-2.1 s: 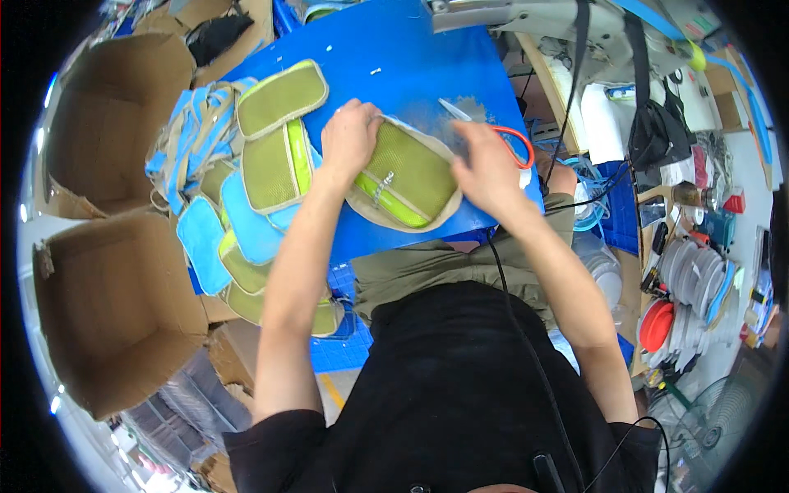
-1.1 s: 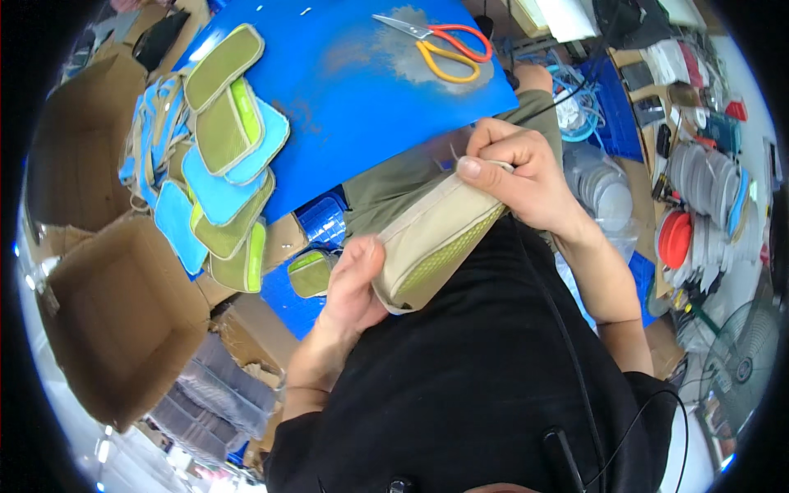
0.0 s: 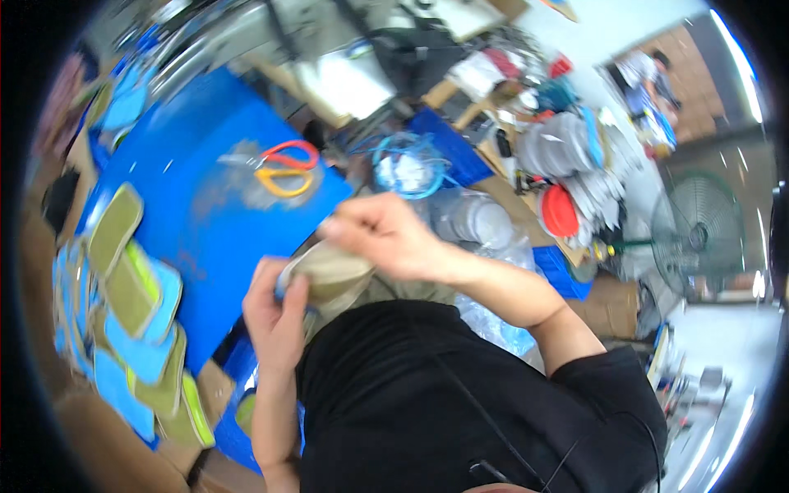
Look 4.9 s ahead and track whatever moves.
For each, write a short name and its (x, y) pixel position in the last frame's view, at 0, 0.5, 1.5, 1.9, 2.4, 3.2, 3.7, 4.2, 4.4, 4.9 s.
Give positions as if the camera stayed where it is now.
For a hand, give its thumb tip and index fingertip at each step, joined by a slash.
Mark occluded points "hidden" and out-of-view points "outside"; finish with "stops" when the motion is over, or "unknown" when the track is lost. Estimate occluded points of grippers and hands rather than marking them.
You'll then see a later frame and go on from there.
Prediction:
green mesh pouch with beige sides: (330, 274) (359, 266) (246, 234) (134, 116) (118, 94) hidden hidden hidden hidden hidden
blue and beige zipper fabric loop: hidden hidden hidden hidden (56, 315) (135, 245) (155, 220) (167, 229) (174, 229) (207, 228)
left hand: (303, 277)/(302, 279) (315, 283)/(331, 284) (204, 203)/(201, 190) (97, 169)/(82, 177) (50, 332)/(53, 337) (75, 214)/(89, 185) (72, 210)/(83, 185) (78, 212)/(90, 189) (81, 216)/(97, 190) (166, 217)/(184, 192)
right hand: (328, 231)/(361, 249) (359, 208)/(387, 226) (260, 175)/(283, 171) (298, 200)/(301, 187) (302, 207)/(305, 198) (202, 293)/(215, 271) (217, 260)/(199, 218) (270, 260)/(281, 249) (264, 251)/(274, 243) (228, 242)/(243, 239)

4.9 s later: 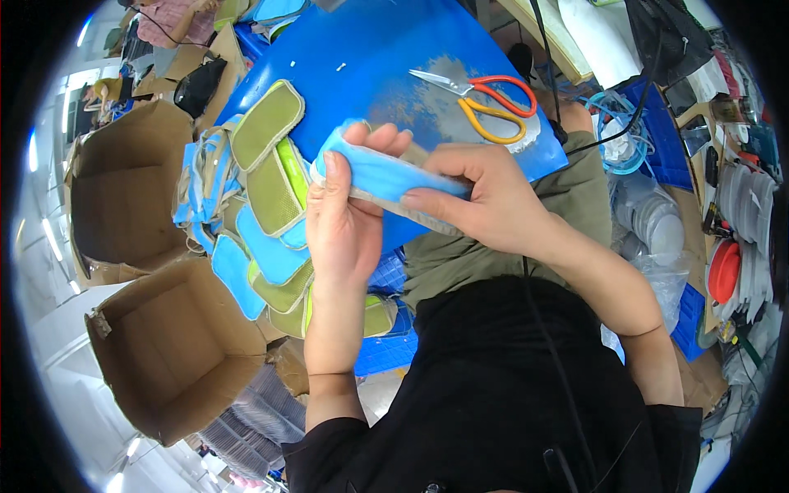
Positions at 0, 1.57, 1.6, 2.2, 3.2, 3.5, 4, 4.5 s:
blue and beige zipper fabric loop: (388, 179) (379, 164) (380, 163) (398, 162) (402, 219) (386, 206) (415, 206) (405, 214)
green mesh panel with blue backing: (268, 123) (268, 123) (268, 123) (268, 123) (218, 107) (332, 120) (363, 127) (393, 146)
left hand: (331, 159)/(361, 124) (369, 162)/(343, 111) (367, 162)/(346, 111) (411, 190)/(404, 159) (187, 116)/(189, 115) (330, 163)/(338, 142) (386, 164)/(423, 151) (384, 201)/(376, 194)
right hand: (414, 203)/(433, 199) (408, 182)/(416, 178) (407, 182)/(416, 178) (435, 175)/(439, 168) (468, 266)/(442, 261) (405, 190)/(400, 182) (456, 174)/(439, 162) (454, 193)/(458, 179)

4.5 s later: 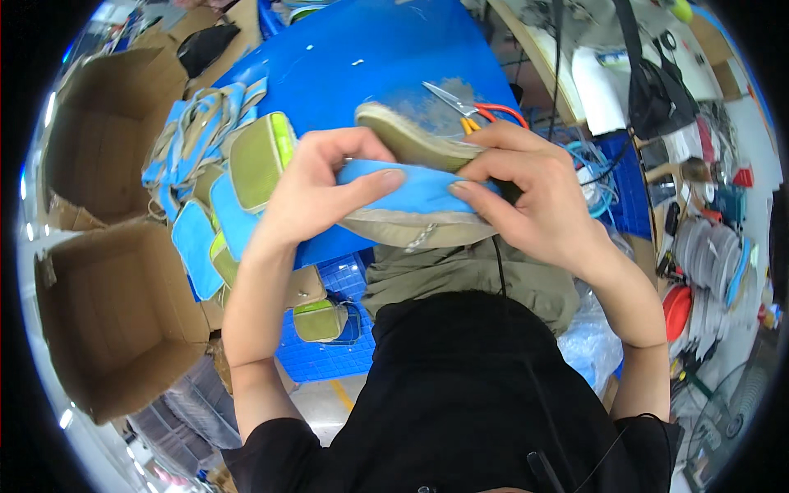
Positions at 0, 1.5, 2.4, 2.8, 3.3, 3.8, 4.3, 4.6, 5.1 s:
blue and beige zipper fabric loop: (417, 203) (422, 229) (357, 156) (352, 61) (356, 50) (353, 32) (377, 18) (384, 18) (370, 7)
green mesh panel with blue backing: (422, 139) (438, 196) (504, 202) (454, 93) (452, 81) (430, 64) (424, 51) (434, 50) (408, 28)
left hand: (399, 187)/(390, 181) (384, 206)/(366, 213) (330, 74)/(285, 61) outside outside outside outside outside (382, 47)/(371, 37)
right hand: (468, 192)/(473, 181) (464, 222)/(510, 220) (412, 135)/(389, 121) (400, 22)/(381, 26) (404, 3)/(386, 8) outside outside/(405, 3) (424, 1)/(407, 8) (418, 12)/(415, 2)

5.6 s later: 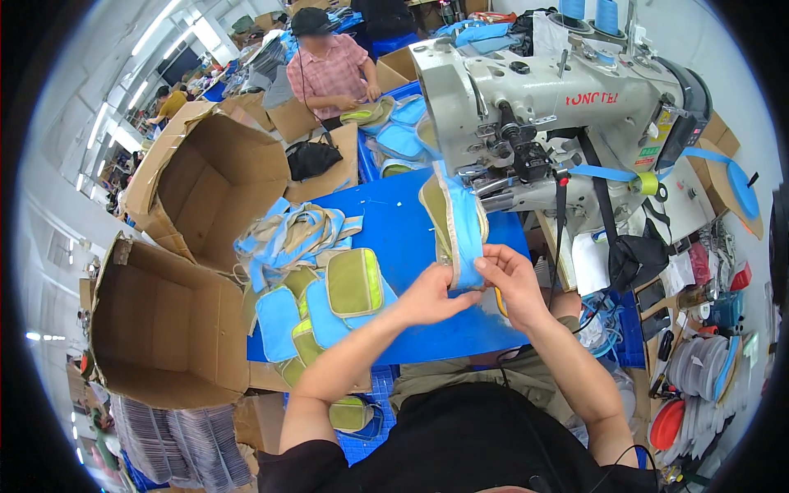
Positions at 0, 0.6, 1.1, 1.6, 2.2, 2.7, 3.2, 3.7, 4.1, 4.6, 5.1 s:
blue and beige zipper fabric loop: (456, 228) (447, 255) (459, 244) (457, 239) (458, 245) (454, 244) (457, 245) (457, 242) (459, 232) (458, 230) (452, 238)
green mesh panel with blue backing: (480, 222) (474, 233) (481, 232) (477, 229) (476, 233) (475, 232) (476, 231) (480, 235) (472, 224) (468, 219) (464, 214)
left hand: (476, 300)/(483, 281) (457, 340)/(451, 323) (446, 205)/(461, 213) (457, 263)/(468, 259) (465, 282)/(473, 277) (461, 287)/(472, 278) (465, 292)/(474, 286) (458, 229)/(461, 214) (465, 236)/(470, 222) (465, 226)/(472, 211) (456, 219)/(467, 205)
right hand: (481, 261)/(474, 251) (475, 251)/(457, 249) (467, 287)/(476, 287) (478, 230)/(460, 249) (472, 229)/(466, 244) (472, 268)/(473, 266) (478, 272)/(480, 286) (464, 266)/(468, 281) (469, 238)/(470, 226) (468, 226)/(469, 219) (474, 235)/(466, 249)

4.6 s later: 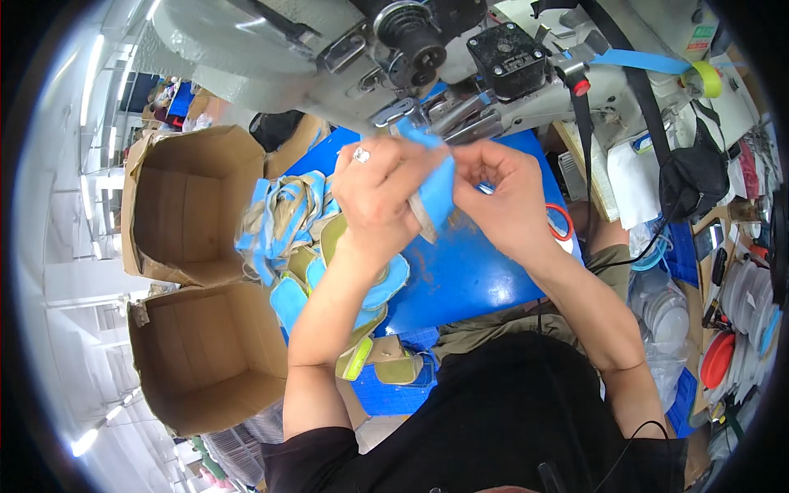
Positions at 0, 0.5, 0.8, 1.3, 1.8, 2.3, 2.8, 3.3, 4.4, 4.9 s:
blue and beige zipper fabric loop: (429, 185) (415, 211) (401, 185) (427, 174) (419, 182) (427, 175) (428, 193) (413, 201) (430, 184) (387, 180)
green mesh panel with blue backing: (439, 166) (431, 160) (426, 156) hidden hidden hidden hidden (445, 171) hidden (438, 169)
left hand: (439, 176)/(440, 154) (422, 171)/(428, 149) (413, 164)/(398, 145) (438, 187)/(446, 170) (426, 167)/(423, 148) (445, 193)/(445, 170) (433, 175)/(436, 144) (424, 179)/(433, 152) (436, 179)/(440, 150) (392, 140)/(392, 132)
right hand: (444, 174)/(444, 160) (443, 205)/(438, 226) (430, 174)/(447, 163) (440, 175)/(447, 167) (434, 167)/(440, 151) (439, 177)/(444, 156) (447, 180)/(443, 159) (442, 198)/(440, 168) (445, 172)/(440, 145) (447, 164)/(444, 149)

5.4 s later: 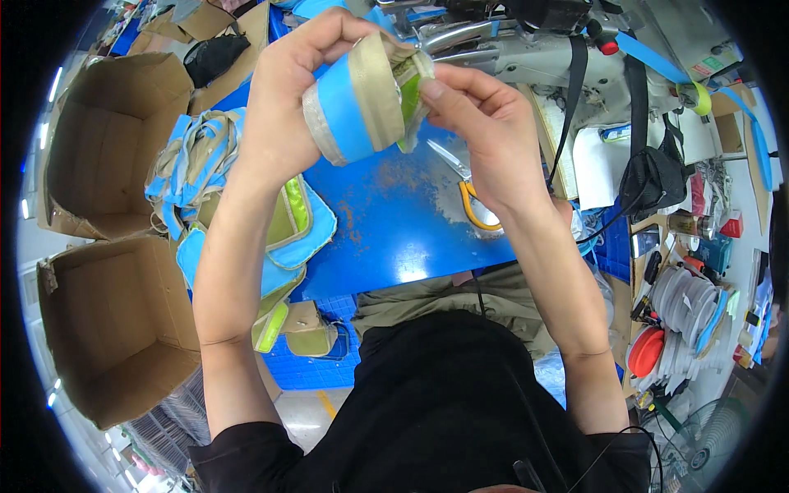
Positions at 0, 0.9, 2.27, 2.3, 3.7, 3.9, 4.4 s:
blue and beige zipper fabric loop: (355, 102) (401, 126) (398, 129) (400, 127) (369, 117) (381, 112) (380, 99)
green mesh panel with blue backing: (413, 96) hidden hidden hidden (420, 111) stops
left hand: (385, 56)/(387, 46) (410, 117)/(416, 98) (419, 128)/(414, 97) (418, 124)/(413, 95) (365, 71)/(371, 70) (391, 69)/(384, 66) (403, 81)/(391, 59)
right hand: (428, 89)/(420, 76) (417, 109)/(418, 83) (415, 111)/(413, 83) (414, 108)/(413, 81) (400, 97)/(421, 85) (398, 99)/(421, 84) (406, 101)/(423, 85)

